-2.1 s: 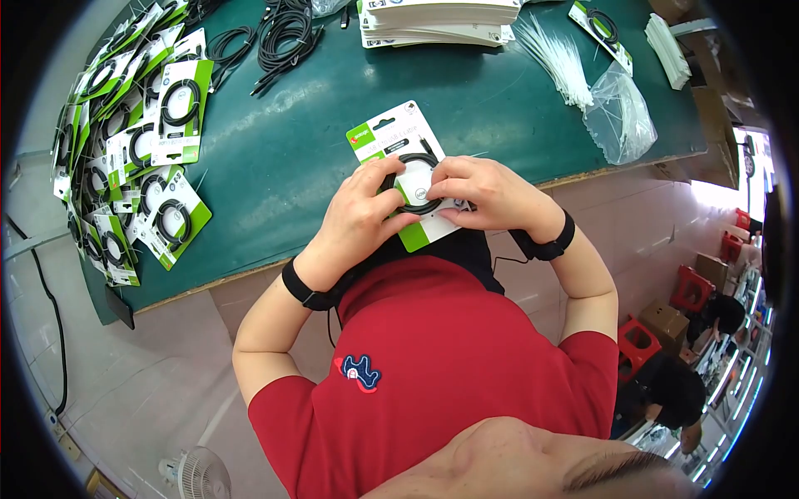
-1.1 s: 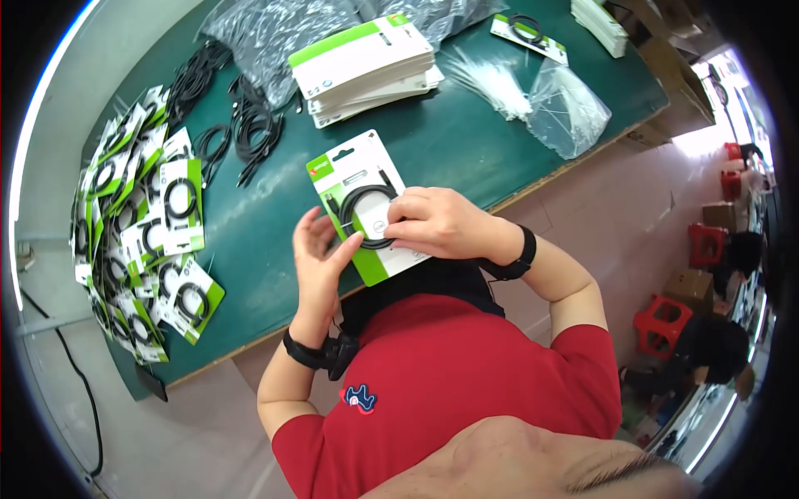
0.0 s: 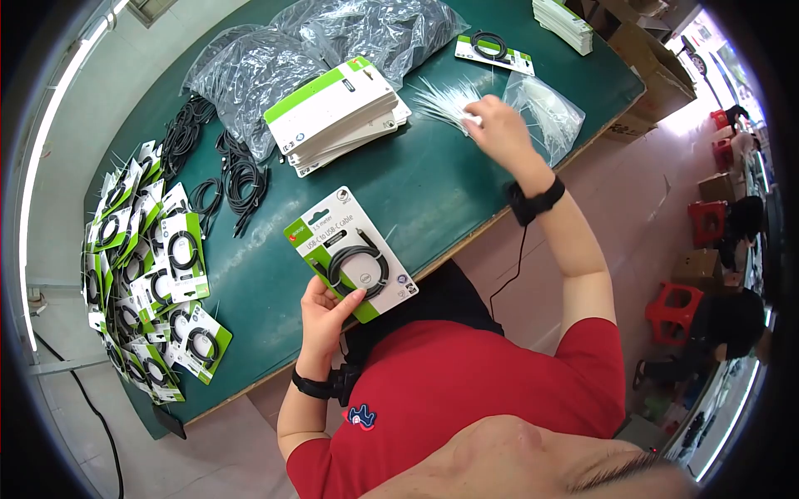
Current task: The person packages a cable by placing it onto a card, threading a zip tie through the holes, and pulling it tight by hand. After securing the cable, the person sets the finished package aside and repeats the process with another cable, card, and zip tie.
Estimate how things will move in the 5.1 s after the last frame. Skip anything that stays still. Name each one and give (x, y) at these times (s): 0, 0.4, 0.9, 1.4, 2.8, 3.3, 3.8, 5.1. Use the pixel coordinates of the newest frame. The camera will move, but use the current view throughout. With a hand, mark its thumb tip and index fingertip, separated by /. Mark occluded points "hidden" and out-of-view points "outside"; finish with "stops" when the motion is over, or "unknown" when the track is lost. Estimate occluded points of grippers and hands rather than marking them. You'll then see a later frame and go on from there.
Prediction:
green and white card with attached black cable: (351, 254) (350, 260) hidden hidden (381, 342) (399, 354) (400, 354) (384, 326)
white zip tie: hidden hidden hidden hidden (395, 174) (383, 256) (382, 255) (371, 246)
right hand: (464, 124)/(468, 118) (483, 113)/(489, 112) (479, 116)/(488, 118) (474, 111)/(488, 112) (415, 195)/(395, 187) (381, 225)/(376, 224) (379, 235)/(375, 235) (369, 257)/(373, 264)

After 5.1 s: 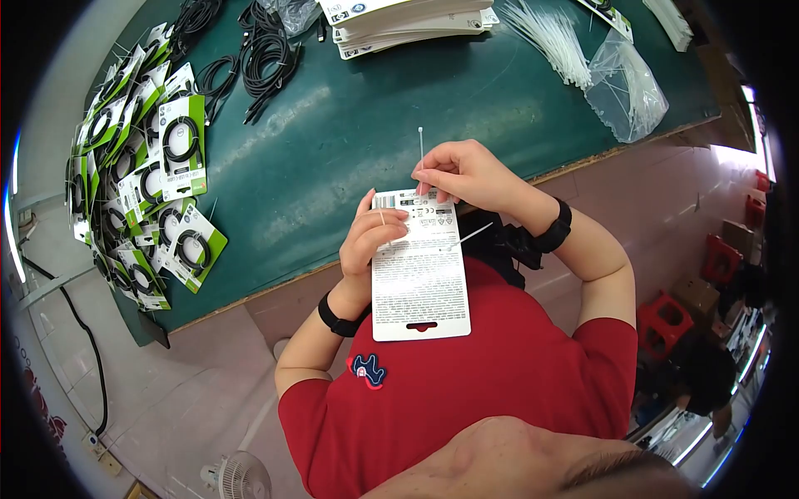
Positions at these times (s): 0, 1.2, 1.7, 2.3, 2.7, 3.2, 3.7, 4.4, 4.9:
green and white card with attached black cable: (419, 264) (421, 264) (402, 197) (371, 147) (354, 140) (446, 205) (362, 148) stops
white zip tie: (422, 160) (406, 175) (412, 155) (407, 177) (402, 200) (428, 106) (421, 191) (408, 170) (403, 173)
left hand: (413, 243)/(402, 231) (410, 242)/(410, 216) (405, 223)/(406, 196) (398, 196)/(384, 154) (385, 184)/(370, 148) (387, 203)/(386, 185) (382, 177)/(371, 152) stops
right hand: (418, 174)/(419, 182) (411, 199)/(415, 198) (422, 192)/(419, 192) (434, 173)/(427, 158) (418, 222)/(422, 214) (425, 175)/(406, 186) (426, 199)/(422, 198) (422, 179)/(420, 174) (415, 177)/(417, 174)

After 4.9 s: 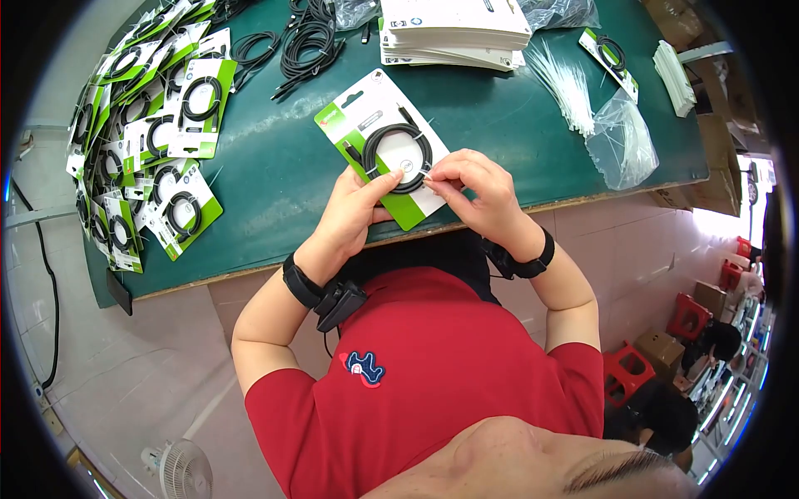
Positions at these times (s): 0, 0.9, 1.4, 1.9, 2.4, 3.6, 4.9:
green and white card with attached black cable: (386, 150) (405, 155) (417, 171) (384, 171) (77, 113) hidden hidden
white zip tie: (424, 175) (429, 173) (437, 186) (415, 206) hidden hidden hidden
coiled black cable: hidden hidden hidden hidden hidden (318, 54) (392, 220)
left hand: (400, 170)/(398, 153) (399, 177)/(405, 161) (408, 194)/(417, 171) (391, 221)/(392, 179) (86, 125)/(82, 122) (329, 77)/(323, 63) (414, 238)/(414, 230)
right hand: (434, 181)/(437, 177) (446, 200)/(437, 178) (443, 210)/(443, 188) (434, 216)/(432, 200) (453, 180)/(457, 177) unknown

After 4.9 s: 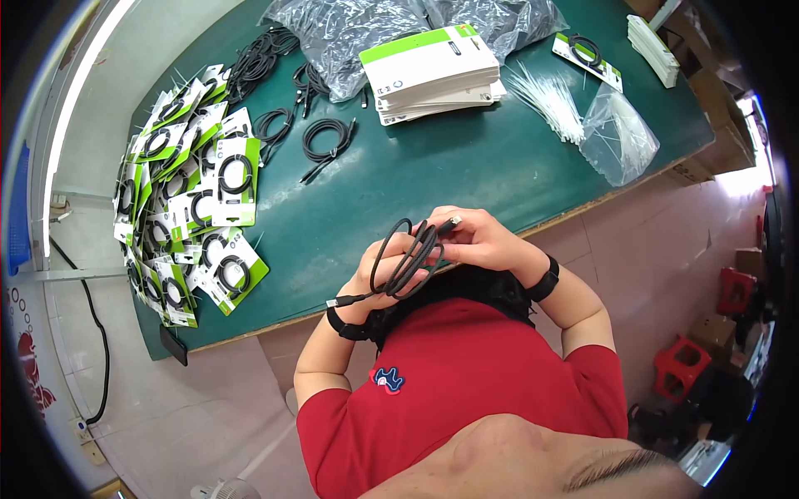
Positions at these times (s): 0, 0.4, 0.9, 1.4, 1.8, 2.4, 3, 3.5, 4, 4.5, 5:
coiled black cable: (406, 259) (387, 204) (404, 200) (418, 199) (424, 197) (436, 205) (427, 194) (429, 212) (431, 203) (423, 214) (429, 217)
left hand: (425, 272)/(426, 265) (371, 206)/(384, 242) (385, 194)/(402, 222) (391, 202)/(399, 172) (387, 180)/(404, 157) (416, 195)/(427, 169) (398, 178)/(410, 160) (407, 188)/(426, 179) (399, 186)/(423, 176) (384, 180)/(420, 178) (399, 187)/(427, 181)
right hand: (435, 255)/(415, 233) (426, 216)/(417, 211) (425, 194)/(411, 196) (449, 176)/(424, 165) (450, 176)/(432, 154) (455, 180)/(438, 162) (450, 165)/(430, 156) (441, 189)/(431, 192) (449, 170)/(427, 175) (437, 187)/(422, 188) (442, 187)/(434, 207)

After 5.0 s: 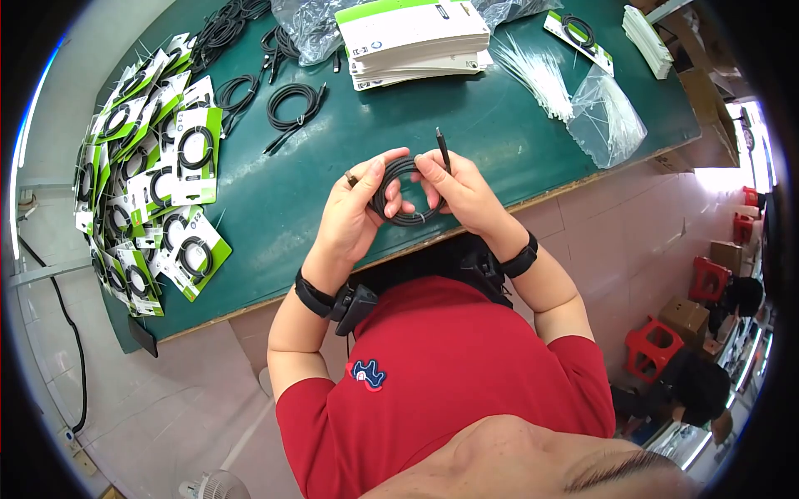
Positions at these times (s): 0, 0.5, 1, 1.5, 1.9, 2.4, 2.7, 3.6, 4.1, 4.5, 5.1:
coiled black cable: (407, 191) (423, 195) (407, 187) (403, 193) (407, 189) (393, 198) (417, 224) (544, 125) (417, 190) (413, 204) (425, 201)
green and white packaging card: hidden hidden hidden hidden (412, 21) (412, 21) (412, 21) (429, 12) (434, 211) (432, 214) (442, 211)
left hand: (374, 156)/(406, 151) (394, 170)/(410, 159) (385, 163)/(401, 153) (368, 162)/(391, 160) (370, 154)/(395, 151) (374, 150)/(394, 159) (434, 174)/(444, 191) (397, 52)/(415, 27) (418, 234)/(429, 220) (419, 247)/(425, 238) (426, 246)/(433, 236)
right hand: (423, 157)/(412, 180) (431, 145)/(447, 191) (431, 137)/(439, 183) (418, 143)/(434, 191) (423, 140)/(436, 187) (447, 201)/(439, 179) (460, 252)/(459, 248) (540, 166)/(557, 159) (438, 213)/(435, 200) (446, 236)/(435, 224) (457, 244)/(447, 228)

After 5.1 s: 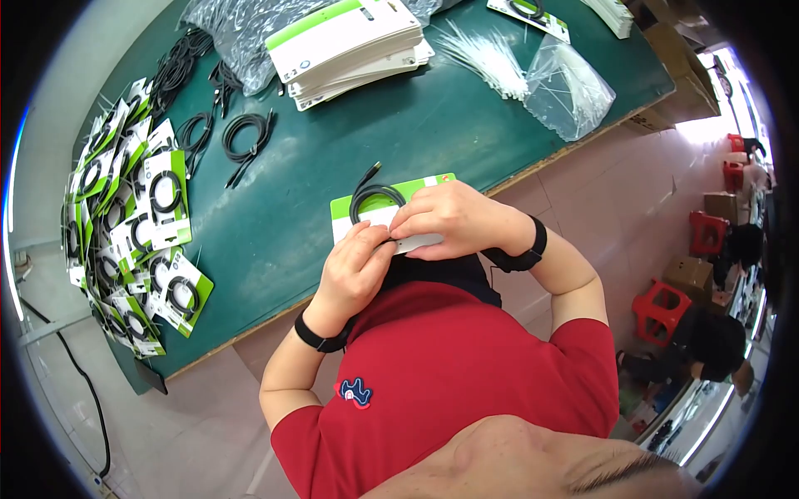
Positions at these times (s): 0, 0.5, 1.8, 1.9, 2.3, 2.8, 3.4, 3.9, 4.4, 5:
coiled black cable: (377, 211) (379, 212) (377, 215) (375, 215) (369, 204) (336, 231) (334, 229) hidden hidden hidden
green and white packaging card: (395, 218) (396, 214) (400, 217) (397, 217) (389, 211) (393, 247) (389, 249) (380, 265) (375, 274) (384, 281)
white zip tie: hidden hidden (470, 96) (456, 100) (448, 115) (383, 196) (381, 203) (363, 236) (365, 252) hidden
left hand: (386, 255)/(391, 245) (380, 256)/(390, 246) (379, 254)/(388, 245) (378, 253)/(387, 243) (359, 229)/(360, 218) (374, 236)/(368, 228) (371, 237)/(366, 228) (371, 245)/(366, 236) (366, 257)/(362, 250) (374, 258)/(369, 252)
right hand: (417, 248)/(402, 234) (419, 241)/(407, 226) (485, 101)/(466, 95) (476, 109)/(455, 103) (463, 109)/(449, 99) (395, 187)/(379, 184) (387, 202)/(370, 200) (376, 236)/(367, 230) (381, 251)/(369, 245) (391, 254)/(370, 253)

